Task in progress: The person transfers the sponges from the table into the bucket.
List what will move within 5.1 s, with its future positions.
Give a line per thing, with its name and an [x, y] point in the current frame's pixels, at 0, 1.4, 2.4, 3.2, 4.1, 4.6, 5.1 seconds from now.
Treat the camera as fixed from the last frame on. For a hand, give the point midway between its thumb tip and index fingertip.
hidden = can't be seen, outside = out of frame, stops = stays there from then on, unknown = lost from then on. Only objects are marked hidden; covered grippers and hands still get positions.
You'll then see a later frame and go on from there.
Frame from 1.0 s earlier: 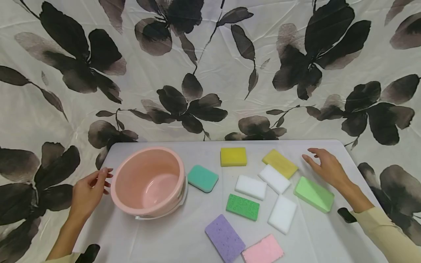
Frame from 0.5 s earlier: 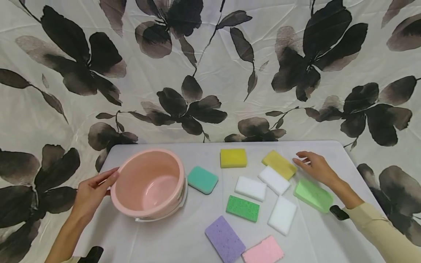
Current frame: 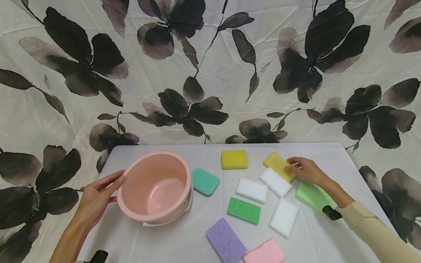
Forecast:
pale yellow sponge: [280, 167] [285, 161] [261, 146] [225, 144] [185, 158] [170, 175] [164, 192]
left hand: [121, 173] [128, 173] stops
right hand: [279, 164] [285, 159] [264, 144] [229, 141] [190, 153] [173, 167] [165, 182]

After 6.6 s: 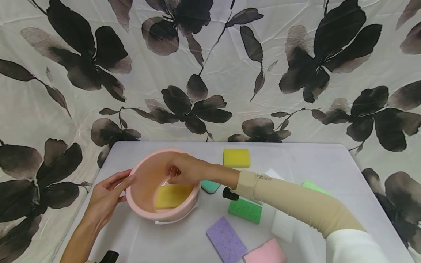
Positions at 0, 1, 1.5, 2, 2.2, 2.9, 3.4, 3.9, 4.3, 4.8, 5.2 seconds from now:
teal sponge: [210, 186] [210, 186] [210, 186] [210, 186] [209, 179] [210, 178] [214, 169] [218, 160] [219, 154] [211, 148] [197, 152]
right hand: [163, 178] [197, 154] [203, 164] [205, 172] [207, 174] [210, 172] [217, 165] [222, 156] [223, 150] [217, 144] [203, 147]

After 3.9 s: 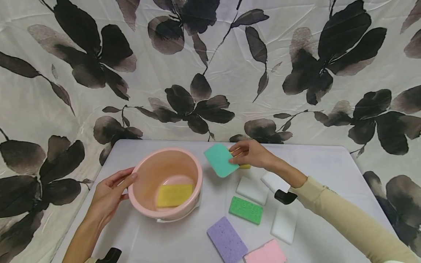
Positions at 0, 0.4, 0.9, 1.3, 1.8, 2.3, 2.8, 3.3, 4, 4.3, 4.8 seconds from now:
teal sponge: [221, 160] [222, 153] [215, 148] [201, 151] [182, 163] [173, 174] [168, 189] [168, 196] [170, 199] stops
right hand: [224, 156] [226, 150] [219, 144] [206, 146] [187, 157] [177, 166] [169, 178] [167, 187] [171, 189] [166, 184] [167, 176]

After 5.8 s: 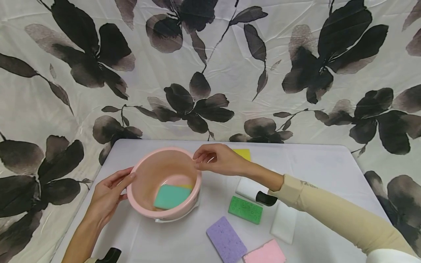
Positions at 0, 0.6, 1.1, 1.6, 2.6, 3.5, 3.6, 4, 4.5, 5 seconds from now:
white sponge: [250, 190] [250, 190] [250, 190] [250, 190] [251, 190] [249, 183] [249, 181] [245, 176] [234, 168] [220, 158]
right hand: [190, 164] [215, 164] [229, 166] [236, 173] [237, 182] [241, 171] [241, 170] [240, 165] [230, 155] [216, 145]

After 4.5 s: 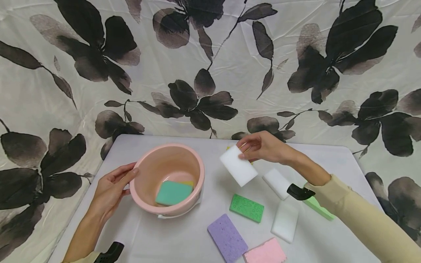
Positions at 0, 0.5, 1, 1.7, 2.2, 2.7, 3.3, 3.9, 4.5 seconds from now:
white sponge: [238, 166] [224, 155] [209, 151] [185, 155] [177, 163] [176, 170] [173, 175] [180, 175] [180, 175]
right hand: [233, 153] [220, 143] [204, 139] [179, 144] [166, 155] [166, 164] [168, 169] [165, 166] [172, 157]

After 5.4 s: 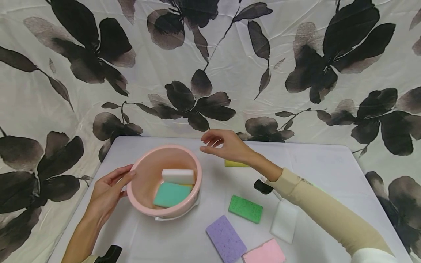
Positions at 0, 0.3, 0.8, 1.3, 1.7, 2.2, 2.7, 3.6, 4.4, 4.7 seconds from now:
bright yellow sponge: [236, 163] [236, 163] [236, 163] [236, 163] [236, 163] [237, 157] [237, 157] [234, 157] [228, 155] [220, 153]
right hand: [196, 146] [207, 144] [224, 144] [233, 146] [239, 146] [240, 149] [239, 152] [240, 151] [236, 145] [231, 143]

